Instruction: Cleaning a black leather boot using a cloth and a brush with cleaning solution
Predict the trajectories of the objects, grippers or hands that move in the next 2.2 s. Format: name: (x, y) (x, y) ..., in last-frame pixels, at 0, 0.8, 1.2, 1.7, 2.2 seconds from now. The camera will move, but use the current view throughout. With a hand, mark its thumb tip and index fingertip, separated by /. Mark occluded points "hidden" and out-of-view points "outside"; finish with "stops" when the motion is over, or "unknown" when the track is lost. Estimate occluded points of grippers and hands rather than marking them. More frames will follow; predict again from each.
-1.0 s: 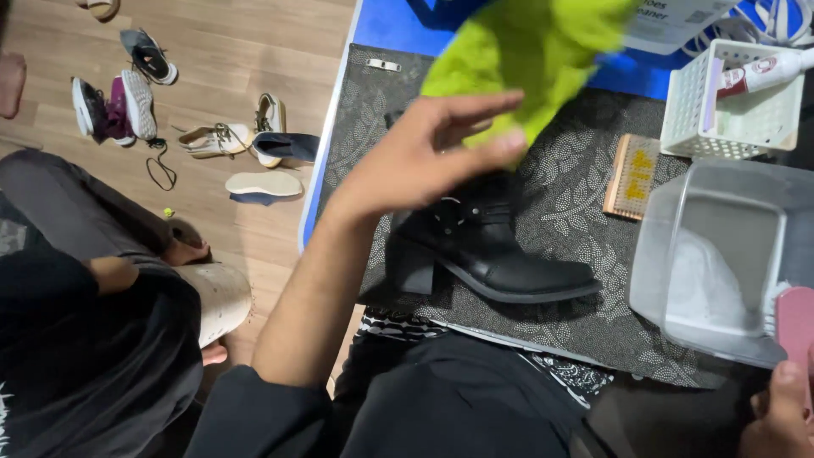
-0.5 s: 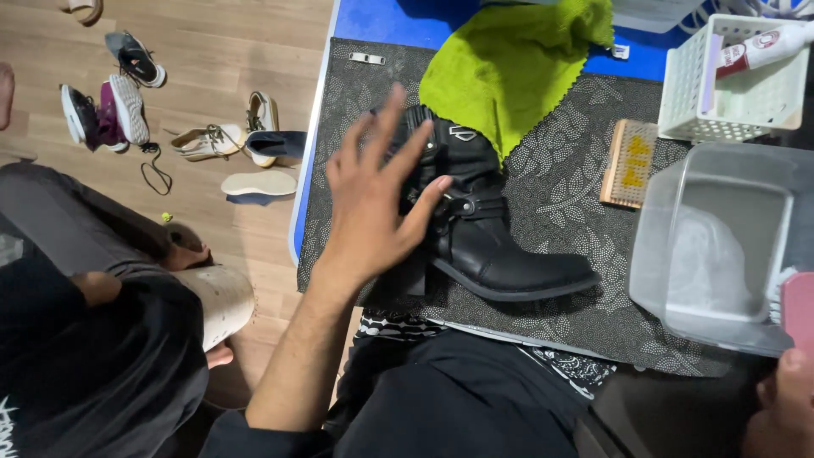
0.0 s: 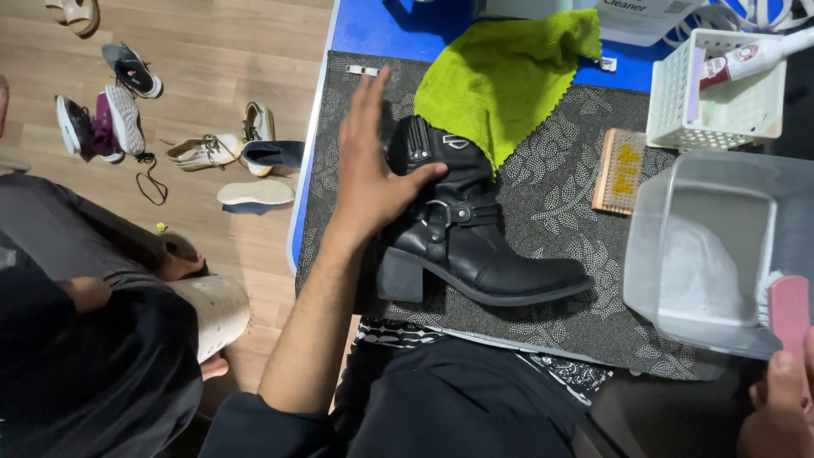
left hand: (445, 170)/(387, 73) (455, 129)/(432, 88) (418, 162)/(425, 171) (473, 256)/(440, 212) (481, 259)/(448, 212)

